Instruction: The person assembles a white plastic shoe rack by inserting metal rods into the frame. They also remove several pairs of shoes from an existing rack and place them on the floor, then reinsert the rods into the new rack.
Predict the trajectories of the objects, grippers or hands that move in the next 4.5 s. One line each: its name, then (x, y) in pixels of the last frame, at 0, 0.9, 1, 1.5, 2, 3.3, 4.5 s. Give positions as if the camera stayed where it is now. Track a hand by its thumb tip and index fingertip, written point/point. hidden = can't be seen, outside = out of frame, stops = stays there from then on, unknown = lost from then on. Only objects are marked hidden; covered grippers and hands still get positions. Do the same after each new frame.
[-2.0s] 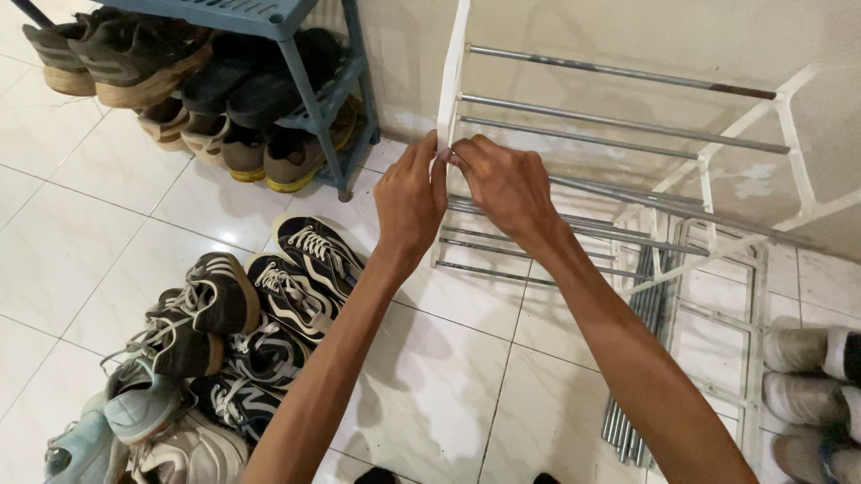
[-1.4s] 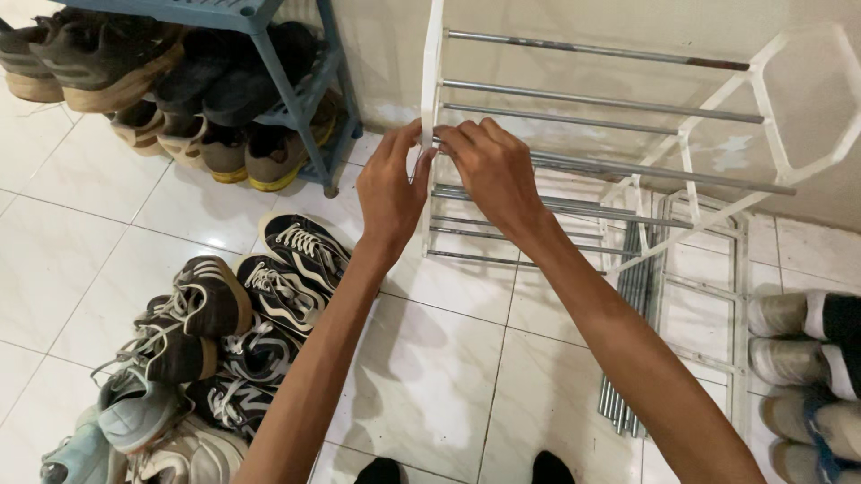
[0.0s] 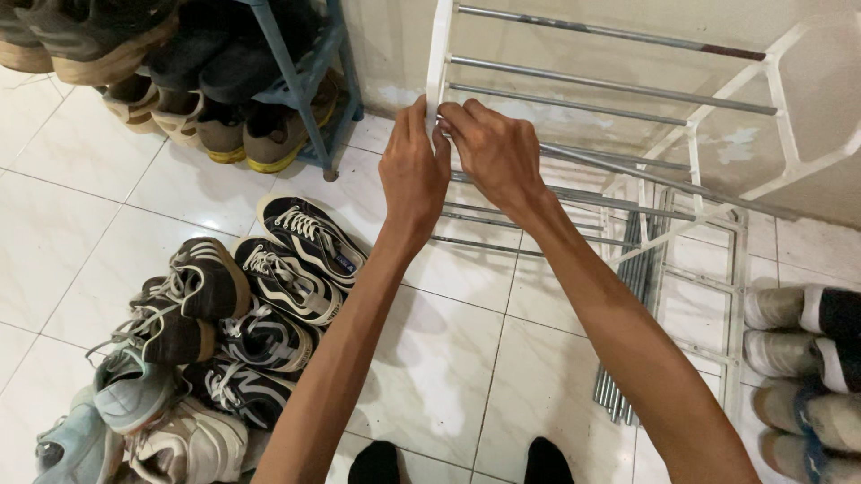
white plastic shoe rack: (605, 148) (605, 151) (604, 151) (605, 151) (604, 148) (605, 151) (561, 222)
metal rod: (619, 168) (618, 168) (617, 168) (617, 159) (612, 164) (618, 166) (570, 269)
left hand: (439, 130)/(425, 100) (435, 129)/(424, 98) (436, 130)/(425, 98) (437, 132)/(427, 100) (434, 127)/(422, 95) (436, 130)/(422, 101) (424, 229)/(444, 213)
right hand: (446, 127)/(444, 119) (443, 123)/(445, 115) (442, 122)/(444, 116) (443, 126)/(448, 99) (442, 118)/(441, 112) (441, 121)/(444, 109) (456, 239)/(462, 229)

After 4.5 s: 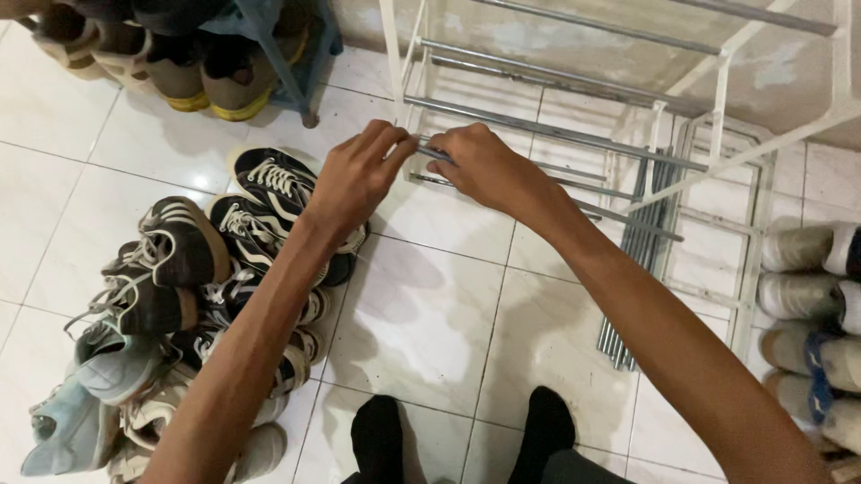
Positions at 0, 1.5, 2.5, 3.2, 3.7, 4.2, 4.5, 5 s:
white plastic shoe rack: (599, 87) (599, 87) (599, 87) (599, 87) (599, 87) (599, 87) (599, 87) (567, 103)
metal rod: (549, 195) (475, 248) (330, 231) (317, 236) (320, 271) stops
left hand: (392, 163)/(412, 142) (440, 250)/(438, 230) (353, 279)/(351, 257) (349, 277)/(344, 257) (370, 247)/(369, 226) (348, 154)/(339, 131) (372, 144)/(355, 114) (381, 158)/(375, 139)
right hand: (427, 171)/(434, 160) (479, 277)/(482, 271) (359, 262)/(364, 238) (355, 254)/(349, 244) (365, 214)/(365, 209) (373, 136)/(372, 108) (396, 143)/(389, 128) (390, 164)/(391, 151)

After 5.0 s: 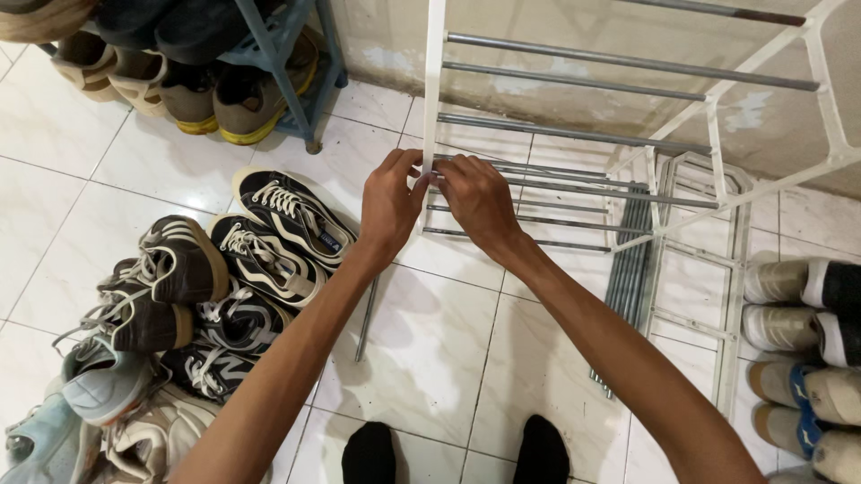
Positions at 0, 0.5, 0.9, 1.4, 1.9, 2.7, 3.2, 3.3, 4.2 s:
white plastic shoe rack: (612, 137) (614, 133) (616, 131) (628, 118) (627, 117) (631, 130) (636, 139) (632, 139) (626, 138)
metal rod: (632, 62) (632, 62) (632, 62) (642, 54) (643, 60) (645, 82) (655, 95) (650, 96) (646, 88)
left hand: (428, 178)/(425, 159) (427, 175)/(422, 157) (447, 140)/(416, 98) (449, 71)/(442, 44) (447, 77)/(440, 58) (441, 80)/(441, 52) (444, 82)/(446, 49) (442, 81)/(442, 49) (437, 81)/(436, 52)
right hand: (434, 183)/(437, 171) (443, 178)/(438, 171) (452, 157)/(458, 149) (456, 41)/(462, 29) (457, 45)/(466, 36) (455, 54)/(470, 43) (465, 52)/(471, 37) (461, 51)/(468, 40) (464, 58)/(464, 41)

